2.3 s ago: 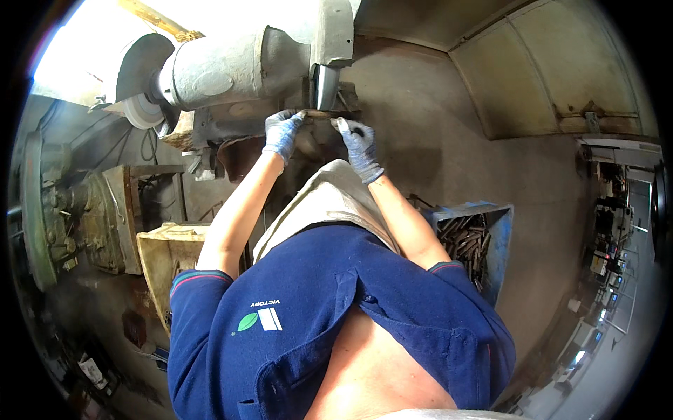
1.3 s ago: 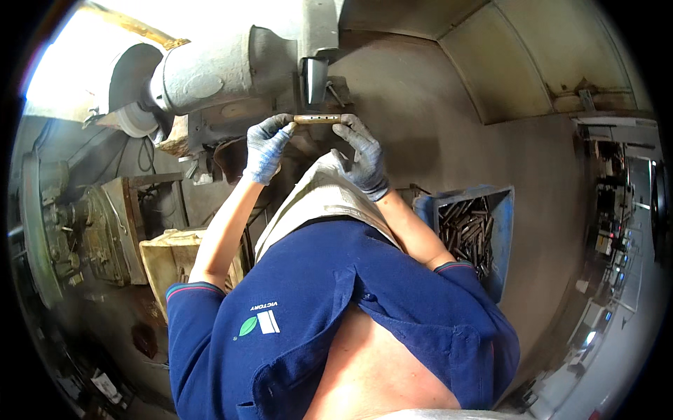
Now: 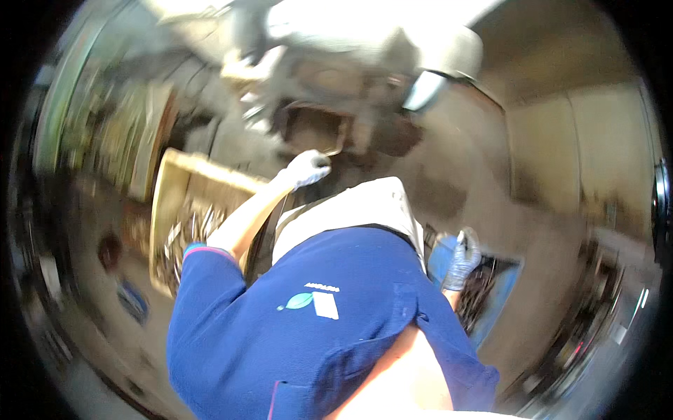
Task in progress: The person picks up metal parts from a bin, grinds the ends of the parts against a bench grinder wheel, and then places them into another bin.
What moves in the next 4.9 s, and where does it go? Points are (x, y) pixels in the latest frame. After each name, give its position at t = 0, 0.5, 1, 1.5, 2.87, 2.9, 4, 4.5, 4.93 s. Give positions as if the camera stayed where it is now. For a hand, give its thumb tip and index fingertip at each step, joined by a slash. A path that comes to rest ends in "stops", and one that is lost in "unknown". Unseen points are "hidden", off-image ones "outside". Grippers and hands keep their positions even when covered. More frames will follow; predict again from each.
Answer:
perforated metal tube: hidden hidden hidden hidden hidden hidden (401, 143) (409, 137) (417, 132)
left hand: (327, 171)/(325, 166) (180, 231)/(178, 227) (190, 211)/(189, 207) (199, 212)/(196, 208) (197, 221)/(198, 221) (195, 223)/(195, 223) (370, 127)/(375, 137) (381, 120)/(386, 129) (390, 120)/(392, 119)
right hand: (461, 236)/(462, 233) (418, 185)/(418, 182) (415, 191)/(418, 187) (421, 207)/(423, 202) (403, 181)/(406, 180) (403, 180)/(406, 179) (404, 171)/(417, 155) (418, 160)/(423, 150) (430, 151)/(432, 145)

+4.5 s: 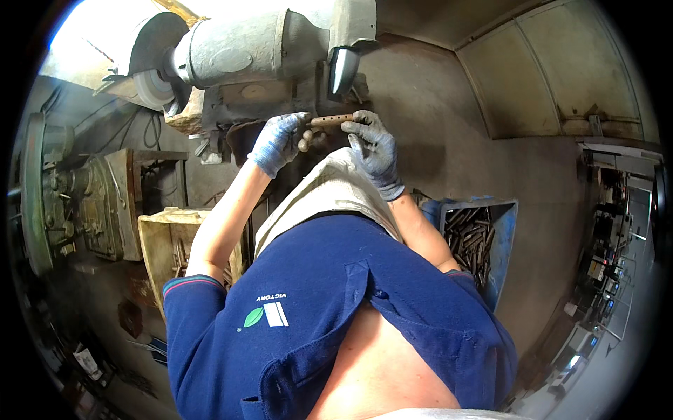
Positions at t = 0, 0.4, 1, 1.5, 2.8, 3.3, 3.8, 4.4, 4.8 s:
perforated metal tube: (331, 120) (341, 111) (343, 100) (324, 99) (331, 116) (338, 104) (346, 101) (341, 101) (328, 99)
left hand: (301, 114)/(310, 120) (312, 110)/(315, 108) (327, 101)/(330, 99) (308, 100)/(310, 98) (303, 105)/(307, 108) (317, 105)/(320, 103) (328, 100)/(331, 99) (325, 97)/(328, 100) (312, 98)/(314, 98)
right hand: (345, 138)/(346, 126) (358, 124)/(358, 117) (360, 115)/(361, 108) (343, 111)/(343, 108) (344, 144)/(347, 124) (354, 124)/(355, 115) (361, 112)/(360, 110) (358, 107)/(357, 116) (344, 105)/(342, 112)

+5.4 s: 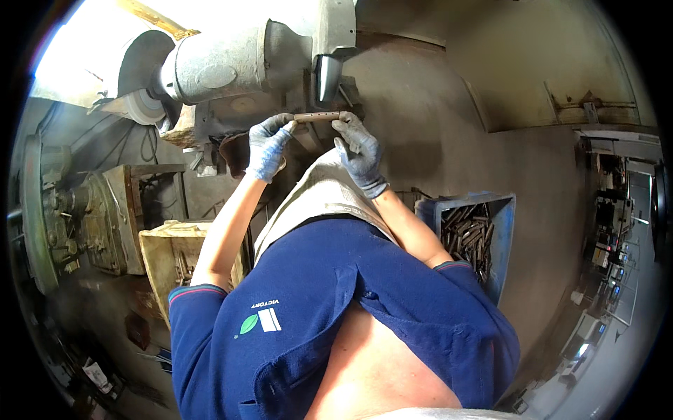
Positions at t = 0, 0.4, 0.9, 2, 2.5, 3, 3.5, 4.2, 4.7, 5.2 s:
perforated metal tube: (318, 117) (346, 129) (460, 232) hidden hidden hidden hidden hidden hidden hidden
perforated metal tube: hidden hidden hidden hidden hidden hidden (162, 247) (326, 145) (324, 146) (312, 143)
left hand: (292, 124)/(294, 120) (318, 134)/(320, 125) (304, 169)/(307, 165) (177, 224)/(177, 222) (183, 270)/(181, 268) (186, 252)/(185, 253) (154, 243)/(160, 245) (300, 133)/(305, 140) (299, 138)/(303, 148) (288, 139)/(295, 145)
right hand: (333, 140)/(336, 124) (357, 165)/(367, 144) (453, 242)/(458, 240) (349, 181)/(345, 173) (321, 167)/(320, 164) (338, 190)/(337, 182) (314, 199)/(320, 193) (327, 178)/(340, 167) (325, 166)/(331, 161) (315, 158)/(318, 154)

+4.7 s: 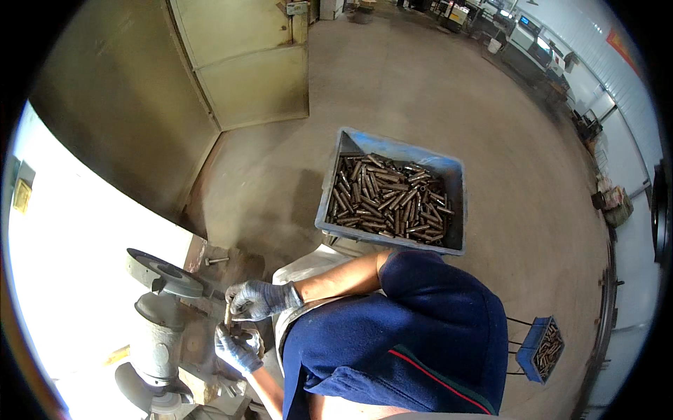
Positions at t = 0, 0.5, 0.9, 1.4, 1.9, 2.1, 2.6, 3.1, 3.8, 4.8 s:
perforated metal tube: (228, 313) (225, 319) (225, 321) (222, 320) (220, 320) (220, 319) (216, 315) (215, 314) (215, 315) (211, 299)
left hand: (218, 326)/(229, 325) (217, 333)/(224, 330) (215, 333)/(224, 329) (216, 337)/(219, 334) (218, 338)/(221, 335) (219, 336)/(222, 334) (217, 333)/(217, 330) (214, 332)/(215, 328) (215, 330)/(216, 328) (210, 316)/(210, 315)
right hand: (240, 320)/(237, 314) (235, 322)/(232, 320) (235, 322)/(231, 320) (233, 319)/(229, 317) (232, 318)/(230, 315) (231, 317)/(227, 313) (225, 313)/(222, 307) (224, 311)/(223, 306) (224, 310)/(222, 306) (226, 297)/(219, 294)

